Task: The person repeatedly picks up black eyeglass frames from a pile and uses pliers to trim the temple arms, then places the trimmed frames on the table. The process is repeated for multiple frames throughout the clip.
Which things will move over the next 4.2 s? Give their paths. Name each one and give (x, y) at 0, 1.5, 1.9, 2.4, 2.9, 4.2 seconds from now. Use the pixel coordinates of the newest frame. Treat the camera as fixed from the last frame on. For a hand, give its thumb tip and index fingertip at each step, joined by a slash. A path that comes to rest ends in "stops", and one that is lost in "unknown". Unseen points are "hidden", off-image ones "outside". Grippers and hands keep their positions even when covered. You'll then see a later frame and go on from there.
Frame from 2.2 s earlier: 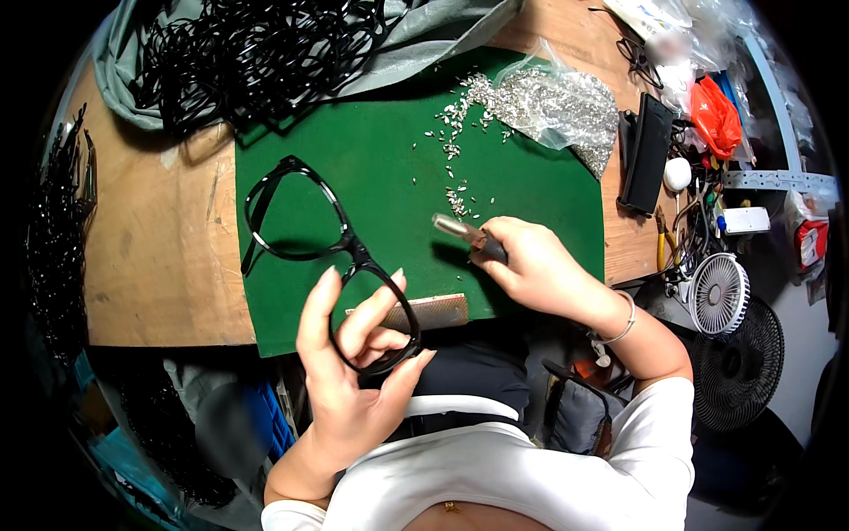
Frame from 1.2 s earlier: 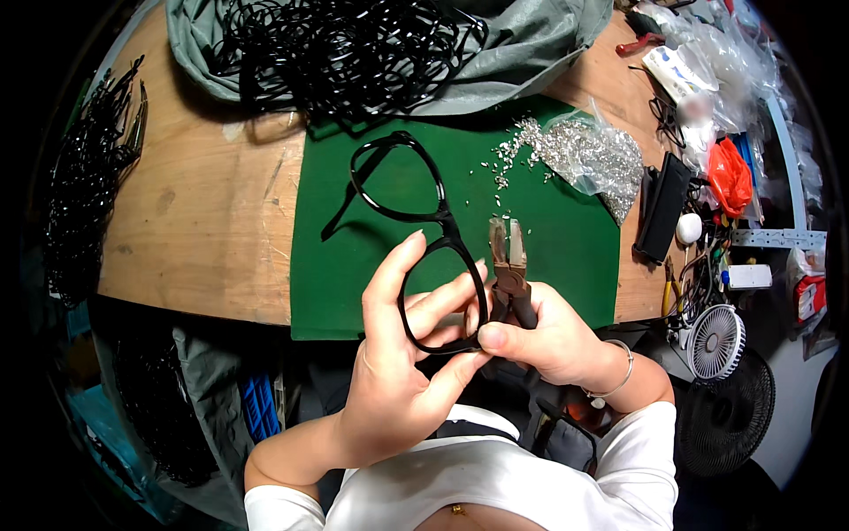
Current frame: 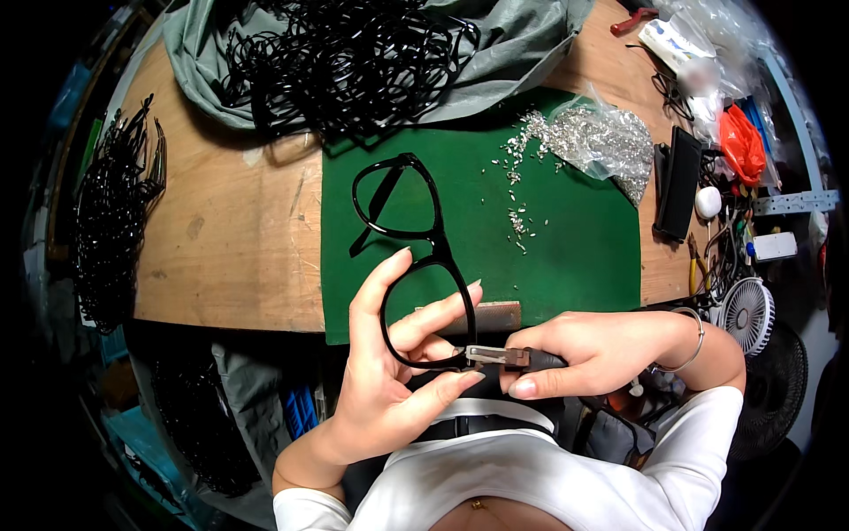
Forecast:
pliers with dark handles: (520, 358) (517, 280) (522, 275) (526, 269) (515, 294) (509, 255)
black eyeglass frame: (440, 247) (457, 369) (474, 363) (473, 358) (471, 357) (495, 367)
left hand: (477, 377)/(392, 254) (459, 379)/(457, 352) (477, 370)/(466, 318) (476, 363)/(462, 313) (474, 360)/(458, 310) (498, 379)/(479, 311)
right hand: (515, 390)/(518, 378) (534, 291)/(530, 278) (529, 294)/(531, 279) (530, 291)/(535, 279) (533, 306)/(531, 290) (488, 290)/(488, 299)

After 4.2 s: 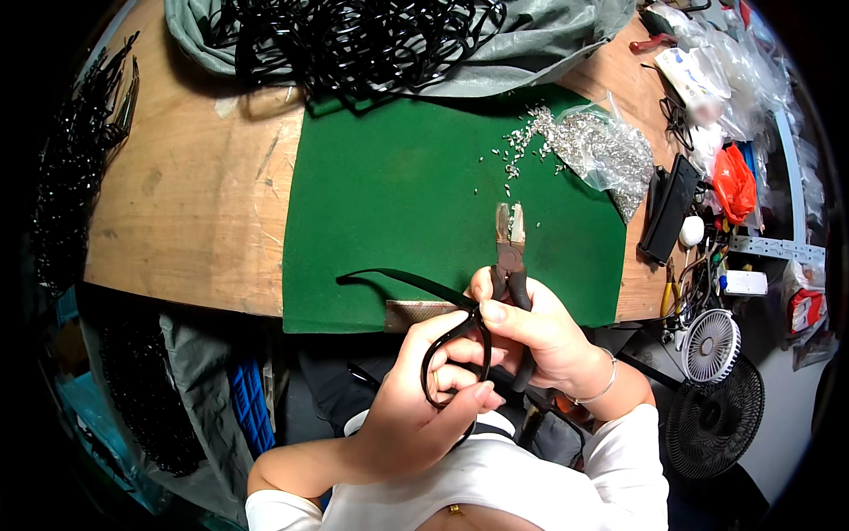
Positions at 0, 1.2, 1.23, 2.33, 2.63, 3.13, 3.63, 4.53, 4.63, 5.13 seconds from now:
pliers with dark handles: (511, 259) (509, 375) (507, 376) (495, 294) (483, 295) (506, 304) (509, 260) (537, 280) (537, 283) (543, 296)
black eyeglass frame: (479, 380) (448, 436) (450, 436) (234, 250) (228, 256) stops
black eyeglass frame: hidden hidden hidden hidden hidden (495, 37) (383, 241) (464, 224) (469, 218) (467, 227)
left hand: (480, 392)/(466, 317) (440, 440)/(453, 375) (440, 440)/(455, 375) (236, 254)/(233, 230) (452, 57)/(440, 46) outside/(449, 40) (366, 329)/(334, 292) (489, 345)/(435, 236) (496, 351)/(434, 229) (496, 378)/(423, 236)
right hand: (483, 297)/(479, 304) (504, 408)/(498, 394) (504, 408)/(497, 394) (487, 319)/(487, 304) (481, 318)/(482, 297) (534, 309)/(524, 271) (523, 276)/(525, 264) (502, 327)/(502, 322) (503, 333)/(501, 330) (514, 357)/(496, 341)

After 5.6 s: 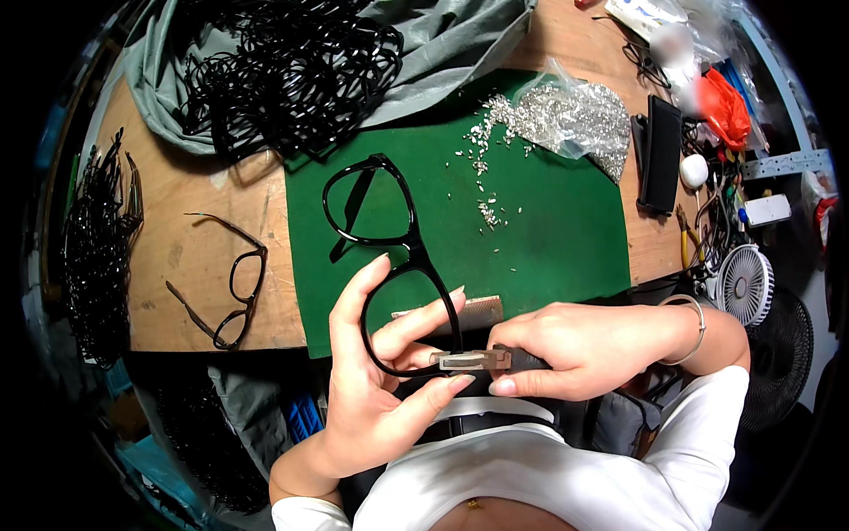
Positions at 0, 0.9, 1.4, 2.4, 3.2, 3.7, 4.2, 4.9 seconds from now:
pliers with dark handles: (499, 360) (525, 258) (517, 278) (482, 265) (507, 356) (499, 344) (499, 296) (498, 301)
black eyeglass frame: (417, 251) (418, 315) (446, 368) (484, 399) (463, 417) (463, 404) (441, 409) (247, 264)
left hand: (457, 376)/(377, 260) (450, 376)/(393, 317) (442, 359)/(438, 336) (469, 407)/(456, 330) (453, 418)/(463, 366) (455, 401)/(458, 353) (430, 410)/(424, 350) (260, 232)/(240, 207)
right hand: (502, 391)/(509, 371) (533, 280)/(534, 260) (514, 302)/(512, 281) (466, 316)/(470, 326) (501, 388)/(504, 368) (496, 373)/(514, 347) (495, 319)/(493, 298) (495, 318)/(493, 300)

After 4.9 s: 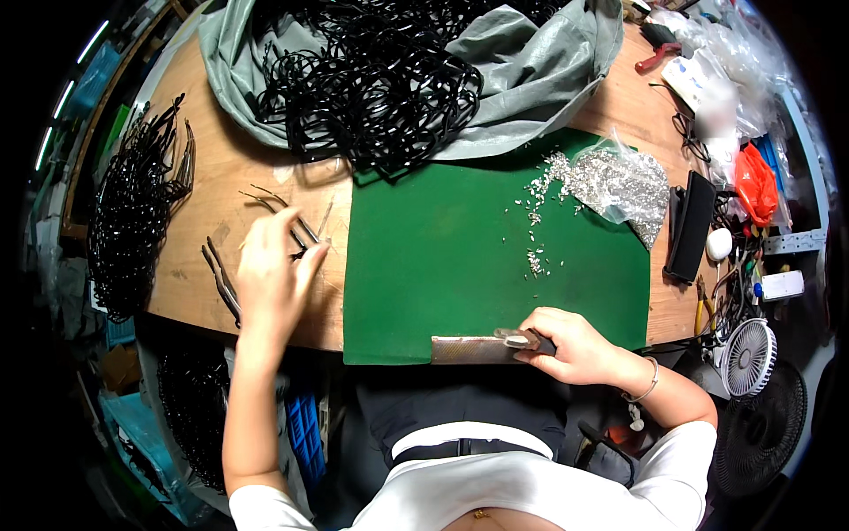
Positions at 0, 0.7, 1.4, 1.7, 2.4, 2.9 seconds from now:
pliers with dark handles: (529, 341) (527, 323) (547, 265) (551, 322) (545, 317) (533, 387)
black eyeglass frame: (302, 263) (299, 280) (295, 296) stops
black eyeglass frame: hidden (434, 240) (461, 293) (455, 275) (478, 268) (478, 280)
left hand: (320, 235)/(308, 207) (327, 235)/(360, 251) (492, 391)/(422, 290) (504, 358)/(436, 292) (511, 388)/(444, 275) (505, 405)/(433, 282)
right hand: (523, 356)/(525, 340) (556, 329)/(542, 294) (540, 292)/(549, 281) (512, 345)/(518, 338) (519, 367)/(510, 362) (527, 416)/(535, 393)

